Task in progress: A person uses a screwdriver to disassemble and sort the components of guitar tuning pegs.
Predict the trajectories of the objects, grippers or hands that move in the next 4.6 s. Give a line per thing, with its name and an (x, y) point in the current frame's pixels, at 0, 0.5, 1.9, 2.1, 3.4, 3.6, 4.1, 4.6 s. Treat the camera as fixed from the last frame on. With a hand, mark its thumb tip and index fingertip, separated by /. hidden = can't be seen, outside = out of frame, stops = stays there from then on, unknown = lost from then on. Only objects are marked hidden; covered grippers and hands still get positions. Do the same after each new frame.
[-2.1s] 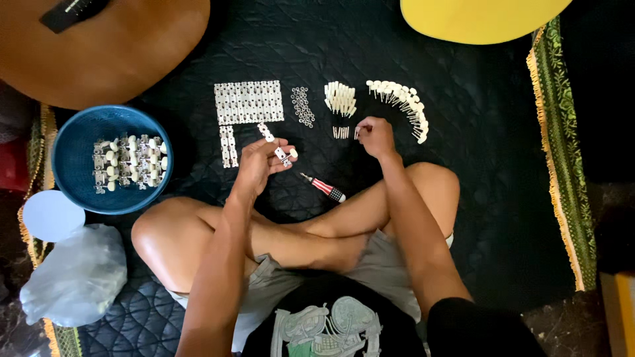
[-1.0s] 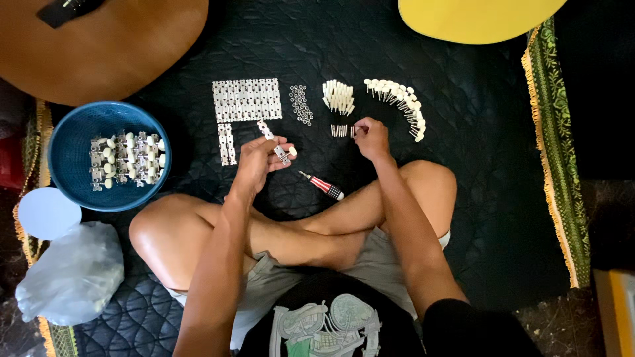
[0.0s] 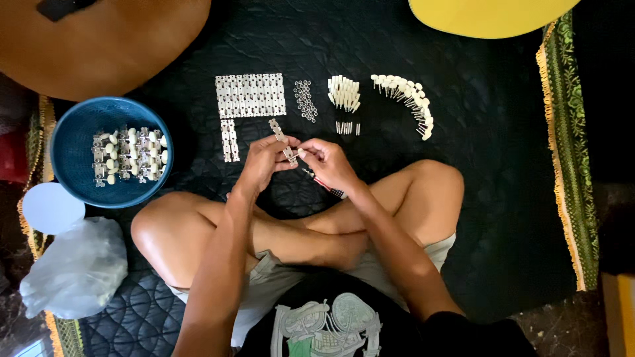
tuning key with cream knob: (300, 153) (301, 159) (430, 110) (431, 110) (430, 105) stops
right hand: (301, 154)/(296, 147) (303, 161)/(299, 157) (436, 112)/(432, 108) (435, 112)/(432, 108) (432, 107)/(428, 104) stops

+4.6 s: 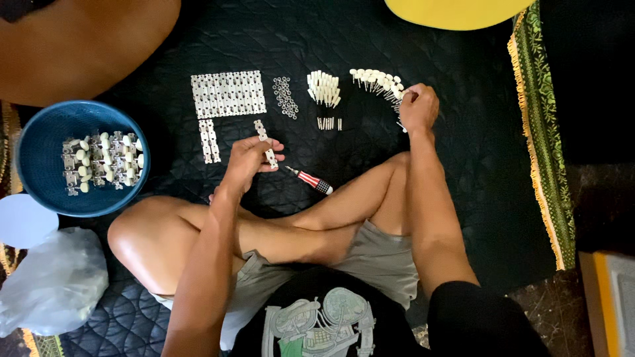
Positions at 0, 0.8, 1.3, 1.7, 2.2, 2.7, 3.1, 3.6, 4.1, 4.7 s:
metal tuner mounting plate: (266, 144) (268, 145) (270, 147) (268, 145) (268, 141) (264, 140) (241, 129) (229, 137) (218, 141) (218, 138)
left hand: (271, 140)/(279, 144) (275, 143)/(281, 146) (278, 147)/(282, 150) (274, 145)/(280, 148) (267, 143)/(276, 144) (260, 146)/(269, 144) (240, 134)/(239, 130) (282, 134)/(273, 139) (262, 143)/(262, 150) (149, 152)/(144, 137)
right hand: (410, 94)/(408, 94) (403, 95)/(400, 94) (400, 95)/(400, 94) (409, 90)/(409, 89) (406, 95)/(404, 95) (265, 164)/(264, 162) (246, 152)/(251, 154) (241, 149)/(243, 149) (206, 147)/(206, 144) (114, 160)/(98, 153)

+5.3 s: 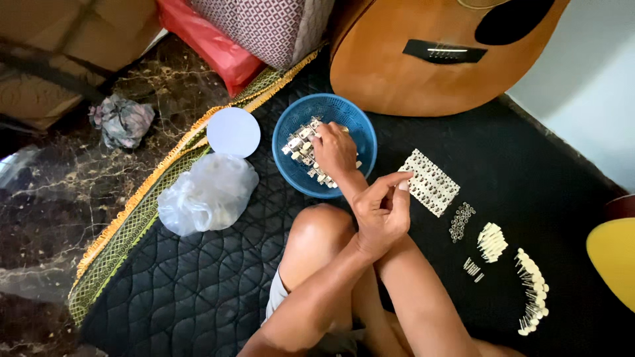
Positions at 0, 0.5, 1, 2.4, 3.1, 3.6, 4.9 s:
three-peg tuner assembly: (317, 134) (354, 135) (442, 279) (438, 256) (445, 281) (437, 289) (435, 265)
American flag pattern screwdriver: (423, 294) (423, 294) (423, 294) (436, 280) (448, 282) (444, 279) (424, 281)
left hand: (404, 184)/(413, 174) (405, 188)/(415, 180) (455, 265)/(442, 250) (448, 254)/(458, 247) (429, 282)/(453, 266) (443, 289)/(456, 276) (435, 262)/(451, 263)
right hand: (313, 140)/(318, 132) (355, 133)/(362, 140) (449, 278)/(450, 282) (441, 295)/(445, 289) (448, 293)/(451, 285) (446, 290)/(449, 281) (447, 293)/(438, 283)

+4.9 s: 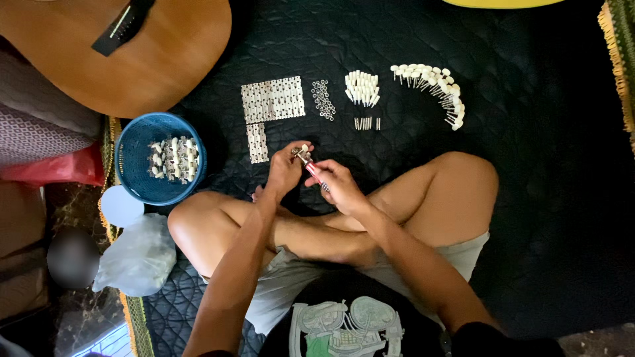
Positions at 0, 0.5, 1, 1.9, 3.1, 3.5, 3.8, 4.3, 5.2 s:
American flag pattern screwdriver: (316, 173) (315, 168) (312, 162) (322, 160) stops
right hand: (314, 169)/(311, 167) (313, 166)/(309, 166) (316, 172)/(309, 158) (319, 166)/(323, 154) (322, 161)/(327, 152) (323, 165)/(327, 154) (327, 157)/(327, 149) (321, 164)/(326, 151) (322, 166)/(324, 152)

